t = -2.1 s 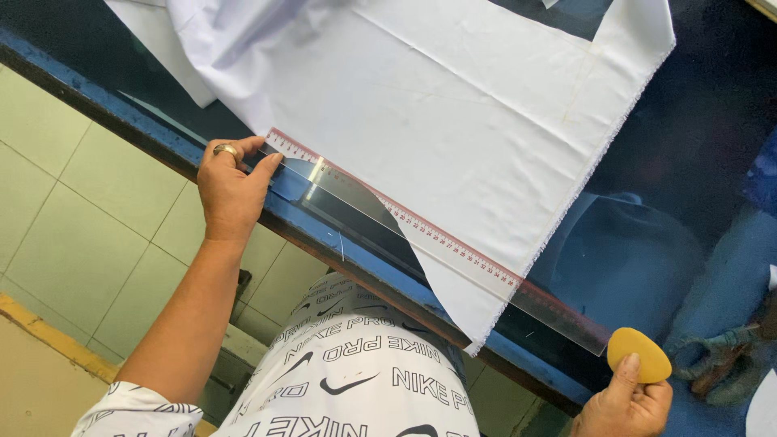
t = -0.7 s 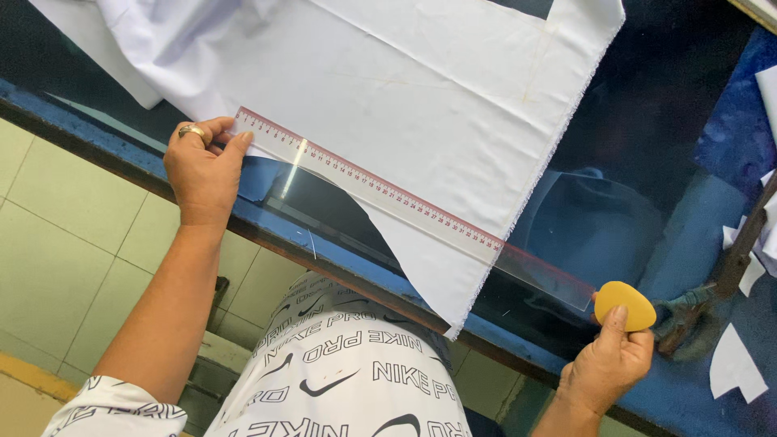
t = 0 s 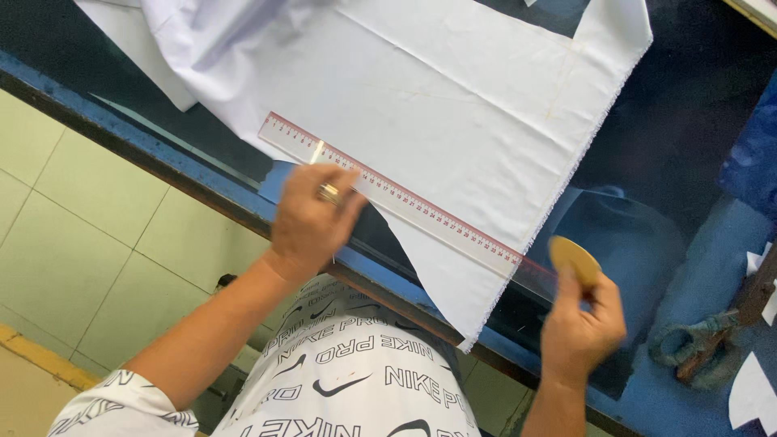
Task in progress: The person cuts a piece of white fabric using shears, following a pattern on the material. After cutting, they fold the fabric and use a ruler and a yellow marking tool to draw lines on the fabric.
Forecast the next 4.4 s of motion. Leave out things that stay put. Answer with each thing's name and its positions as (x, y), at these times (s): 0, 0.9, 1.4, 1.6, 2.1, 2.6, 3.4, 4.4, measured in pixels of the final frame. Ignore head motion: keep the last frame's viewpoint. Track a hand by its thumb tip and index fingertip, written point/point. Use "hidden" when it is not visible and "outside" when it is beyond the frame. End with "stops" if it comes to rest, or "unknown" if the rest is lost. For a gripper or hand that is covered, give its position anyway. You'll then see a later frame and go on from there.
clear ruler with red scale: (425, 222) (419, 220) (416, 217) (423, 219) (469, 180) (524, 200) stops
yellow tailor's chalk: (575, 262) (499, 232) (579, 257) (583, 254) (520, 293) (585, 287) (595, 187) (594, 184)
left hand: (355, 198)/(347, 174) (417, 239)/(413, 219) (417, 238)/(414, 222) (412, 236)/(414, 223) (480, 135)/(461, 108) (520, 212)/(514, 200) (491, 269)/(541, 195) (494, 267)/(538, 192)
right hand: (570, 275)/(575, 277) (502, 242)/(505, 238) (578, 266)/(592, 267) (584, 264)/(598, 263) (530, 307)/(527, 299) (597, 297)/(581, 294) (605, 192)/(590, 192) (604, 189)/(588, 190)

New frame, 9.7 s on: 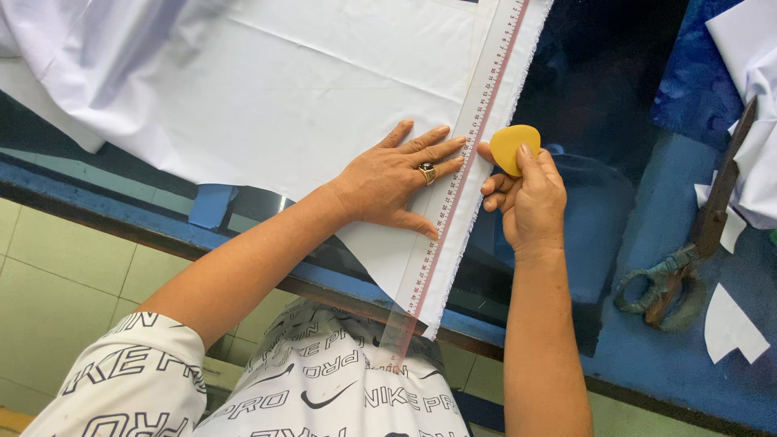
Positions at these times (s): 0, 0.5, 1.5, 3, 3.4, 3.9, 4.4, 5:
yellow tailor's chalk: (515, 149) (515, 149) (539, 152) (532, 148) stops
right hand: (524, 151)/(514, 156) (524, 151)/(514, 156) (538, 152)/(538, 158) (535, 152)/(527, 164) stops

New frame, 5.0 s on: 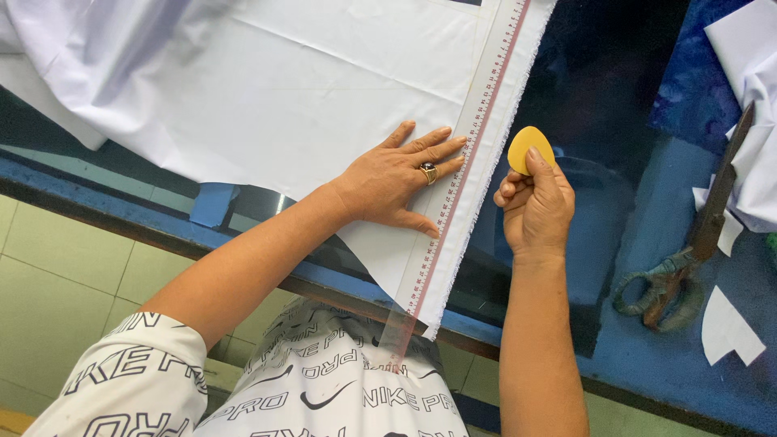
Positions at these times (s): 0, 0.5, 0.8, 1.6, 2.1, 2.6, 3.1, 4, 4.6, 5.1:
yellow tailor's chalk: (531, 149) (530, 149) (530, 150) (529, 149) (529, 150) (528, 149) (528, 150) (529, 94) (514, 103) (444, 296)
right hand: (532, 152)/(524, 166) (532, 152)/(524, 166) (531, 153)/(523, 166) (530, 153)/(523, 165) (529, 153)/(522, 165) (529, 153)/(522, 165) (529, 153)/(522, 166) (522, 99)/(524, 106) (511, 114)/(513, 114) (444, 305)/(455, 318)

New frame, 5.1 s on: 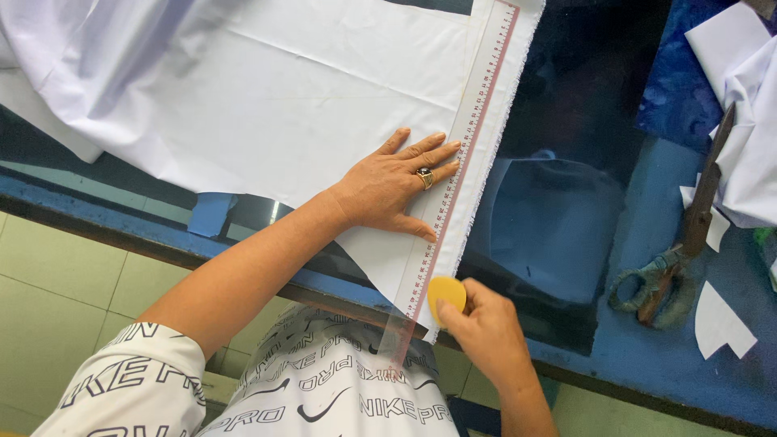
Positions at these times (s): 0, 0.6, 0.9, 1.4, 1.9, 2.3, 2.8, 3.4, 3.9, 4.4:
clear ruler with red scale: (447, 183) (416, 182) (288, 143) (201, 138) (227, 143) (249, 153) (227, 142) (223, 139) (232, 65) (243, 28)
yellow tailor's chalk: (446, 299) (360, 366) (373, 354) (353, 333) (374, 297) (335, 264) (347, 229) (354, 216) (393, 224) (398, 222)
left hand: (436, 248)/(461, 168) (425, 166)/(411, 136) (297, 138)/(314, 111) (264, 156)/(240, 148) (274, 158)/(250, 151) (276, 159)/(253, 148) (267, 152)/(250, 142) (263, 148)/(247, 137) (286, 89)/(253, 80) (303, 54)/(276, 44)
right hand: (446, 308)/(456, 321) (359, 378)/(342, 353) (366, 370)/(364, 364) (343, 344)/(344, 335) (365, 306)/(362, 299) (332, 276)/(335, 281) (334, 239)/(335, 246) (351, 225)/(349, 235) (380, 229)/(383, 242) (388, 228)/(390, 239)

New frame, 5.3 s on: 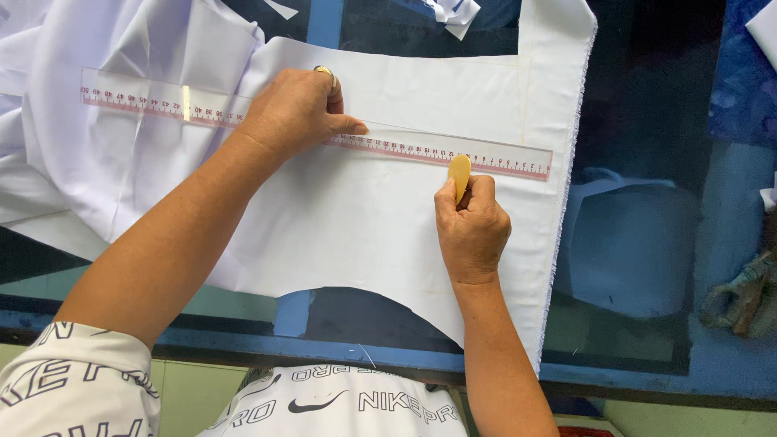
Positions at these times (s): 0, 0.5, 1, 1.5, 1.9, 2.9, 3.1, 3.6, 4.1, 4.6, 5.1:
clear ruler with red scale: (318, 125) (355, 111) (429, 218) stops
yellow tailor's chalk: (459, 176) (527, 241) (496, 245) (488, 221) (485, 217) (484, 216) (485, 217) (486, 217) (486, 206) (473, 130) (449, 260)
left hand: (364, 136)/(331, 129) (382, 99)/(381, 92) (431, 219)/(423, 205) (421, 229)/(412, 195) (423, 291)/(440, 205) (426, 290)/(441, 204) (426, 290)/(440, 204) stops
right hand: (456, 191)/(465, 201) (516, 244)/(517, 250) (490, 249)/(488, 250) (482, 226)/(481, 225) (480, 222)/(476, 221) (479, 222)/(478, 222) (480, 222)/(478, 222) (481, 222)/(479, 222) (479, 210)/(481, 220) (469, 142)/(472, 150) (447, 275)/(457, 289)

